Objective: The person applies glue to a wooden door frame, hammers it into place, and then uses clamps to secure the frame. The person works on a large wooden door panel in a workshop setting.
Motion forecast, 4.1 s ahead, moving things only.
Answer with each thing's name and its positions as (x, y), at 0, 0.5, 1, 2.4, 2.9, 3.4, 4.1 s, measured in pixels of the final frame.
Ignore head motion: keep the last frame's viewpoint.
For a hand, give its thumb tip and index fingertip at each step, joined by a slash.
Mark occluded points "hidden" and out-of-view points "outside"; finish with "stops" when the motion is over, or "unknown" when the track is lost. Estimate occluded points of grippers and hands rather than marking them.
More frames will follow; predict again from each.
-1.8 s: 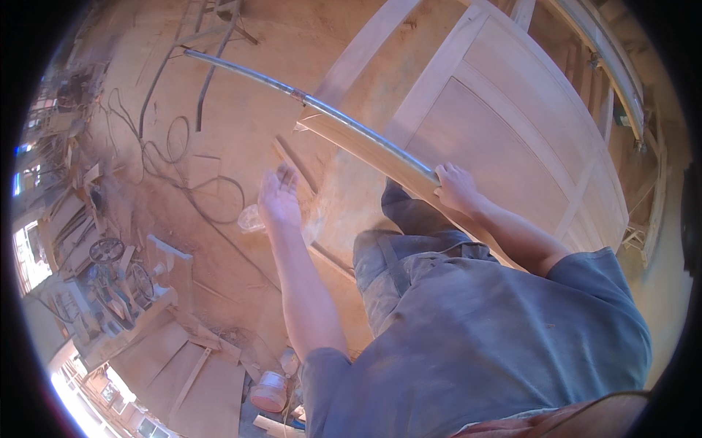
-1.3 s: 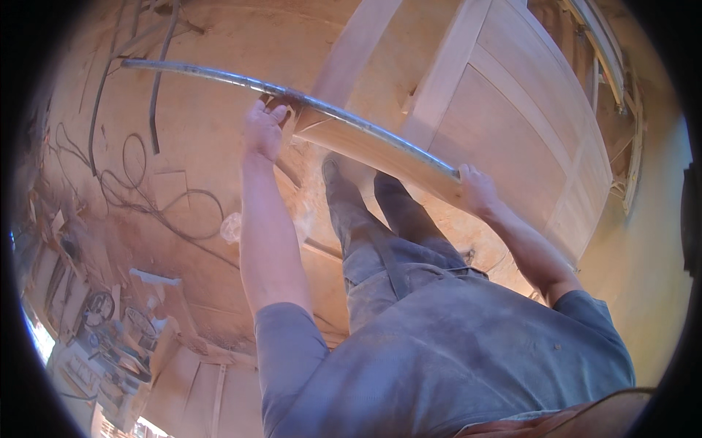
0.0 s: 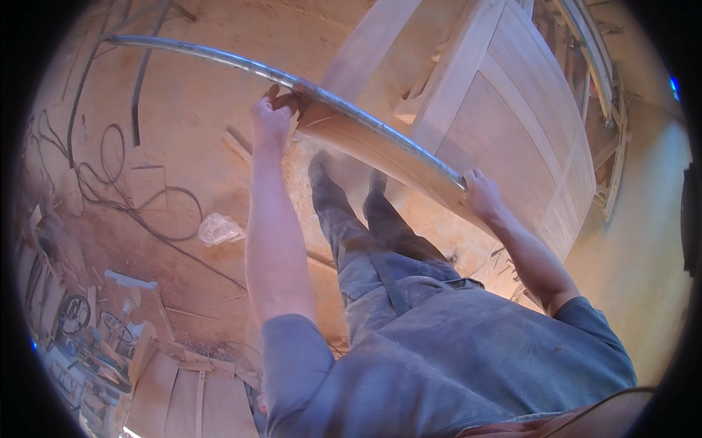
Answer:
long metal pipe clamp: (434, 163) (454, 175) (494, 211) (559, 276) (566, 278) (567, 277) (563, 273)
left hand: (292, 103)/(281, 86) (302, 152)/(291, 136) (457, 221)/(459, 204) (551, 275)/(554, 268) stops
right hand: (465, 193)/(466, 181) (463, 211)/(465, 197) (441, 303)/(441, 297) (553, 281)/(549, 278) (550, 266)/(547, 266) (552, 273)/(551, 272) (546, 264)/(544, 263)

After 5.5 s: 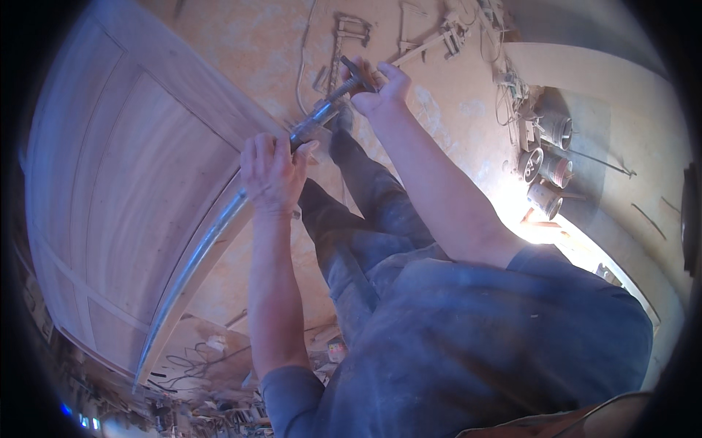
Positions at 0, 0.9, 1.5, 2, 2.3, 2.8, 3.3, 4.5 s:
long metal pipe clamp: (170, 296) (176, 275) (174, 283) (174, 289) (181, 290) (170, 321) (154, 331) (143, 355)
left hand: (309, 146)/(287, 144) (308, 151)/(287, 136) (307, 150)/(288, 136) (308, 152)/(287, 139) (301, 150)/(285, 137) (313, 144)/(297, 134) (331, 248)/(306, 247) (358, 294)/(358, 291)
right hand: (383, 64)/(365, 62) (352, 95)/(338, 84) (368, 69)/(354, 69) (340, 66)/(341, 71) (343, 78)/(342, 81) (349, 86)/(347, 84) (351, 70)/(341, 65) (323, 209)/(312, 200)

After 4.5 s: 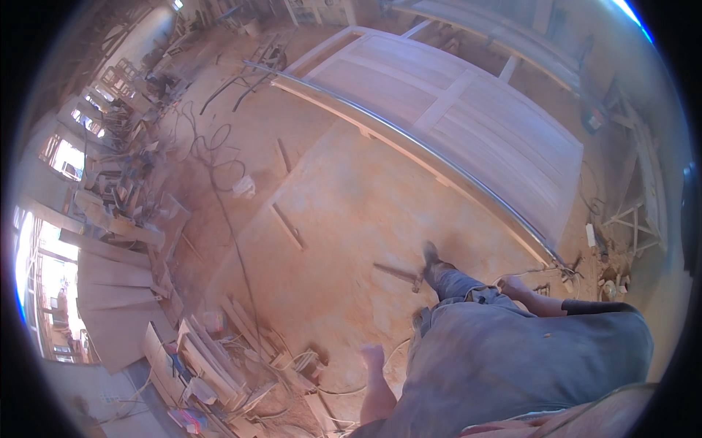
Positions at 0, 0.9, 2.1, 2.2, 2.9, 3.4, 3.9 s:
long metal pipe clamp: (367, 114) (333, 99) (321, 100) (304, 88) (308, 90) (320, 104) (331, 104)
left hand: (379, 347)/(374, 348) (310, 260)/(310, 266) (273, 83)/(275, 87) (276, 83)/(278, 85) (279, 89)/(284, 83) (275, 91)/(276, 92) (242, 117)/(241, 118)
right hand: (501, 290)/(498, 285) (350, 118)/(350, 116) (321, 101)/(325, 97) (322, 101)/(325, 96) (322, 98)/(325, 96) (321, 99)/(323, 97) (292, 129)/(295, 127)

